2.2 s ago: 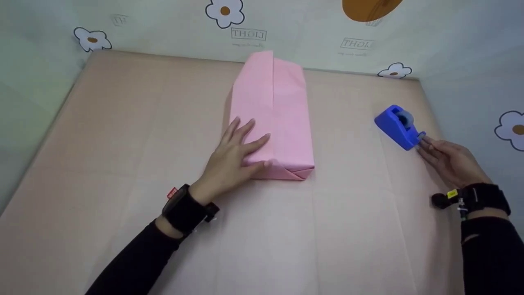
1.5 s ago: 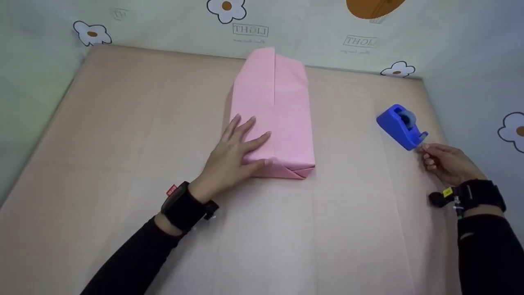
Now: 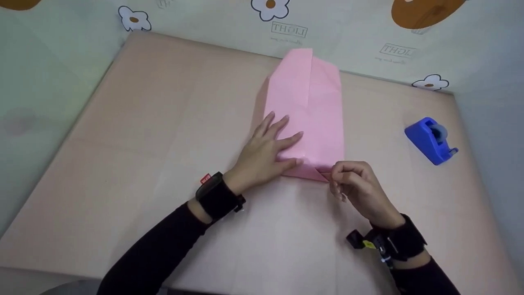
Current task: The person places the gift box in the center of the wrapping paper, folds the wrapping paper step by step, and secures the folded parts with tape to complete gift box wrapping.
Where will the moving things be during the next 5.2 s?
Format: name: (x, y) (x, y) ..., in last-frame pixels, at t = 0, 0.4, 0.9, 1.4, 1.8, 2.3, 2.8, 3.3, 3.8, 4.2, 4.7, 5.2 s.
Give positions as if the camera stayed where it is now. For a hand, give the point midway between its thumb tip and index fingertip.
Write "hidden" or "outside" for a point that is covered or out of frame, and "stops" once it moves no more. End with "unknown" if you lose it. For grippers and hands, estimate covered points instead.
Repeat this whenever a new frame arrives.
piece of clear tape: (329, 171) (318, 165) (310, 160) (305, 159) (304, 154) (304, 158) (301, 159) (302, 158) stops
right hand: (332, 184) (322, 181) (306, 171) (300, 166) (301, 164) (302, 166) (300, 171) (303, 167) stops

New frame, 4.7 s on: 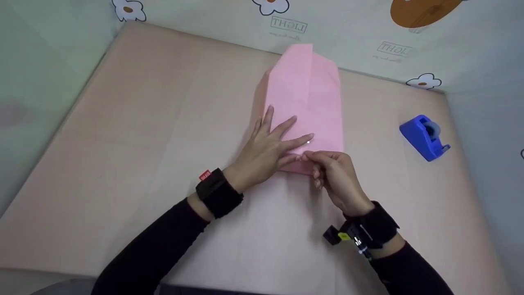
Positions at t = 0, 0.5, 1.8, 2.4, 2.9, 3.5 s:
right hand: (302, 160) (302, 160) (305, 138) (314, 129) stops

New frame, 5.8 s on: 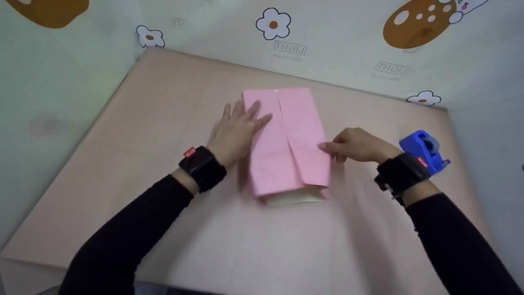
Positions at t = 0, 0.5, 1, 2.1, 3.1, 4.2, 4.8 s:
gift box in pink wrapping paper: hidden (298, 136) (313, 127) stops

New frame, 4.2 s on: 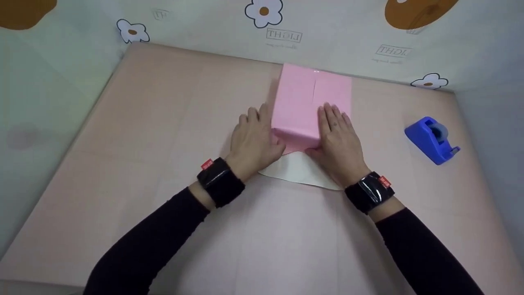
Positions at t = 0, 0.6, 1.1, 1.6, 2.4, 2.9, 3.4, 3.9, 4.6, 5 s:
left hand: (272, 133) (261, 148) (261, 150) (257, 156) (269, 161) (283, 154) (286, 148) (297, 127) (300, 130) (303, 129)

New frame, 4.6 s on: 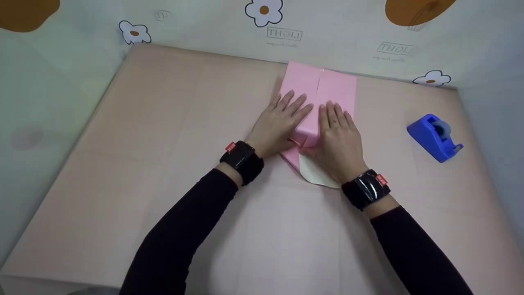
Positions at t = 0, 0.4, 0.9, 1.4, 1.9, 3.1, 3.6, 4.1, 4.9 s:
left hand: (301, 128) (304, 127) (301, 129) (302, 127) (305, 126) (308, 129) (287, 117) (266, 125) (255, 153)

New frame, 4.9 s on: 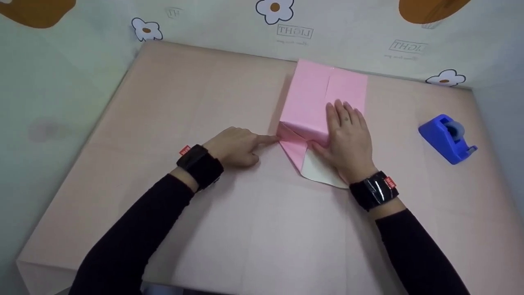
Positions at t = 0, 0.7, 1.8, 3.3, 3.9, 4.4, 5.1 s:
left hand: (263, 150) (279, 169) (309, 132) (328, 128) (355, 151) (354, 150) (339, 158)
right hand: (316, 127) (316, 126) (314, 126) (345, 135) (343, 166) (343, 185) (336, 186)

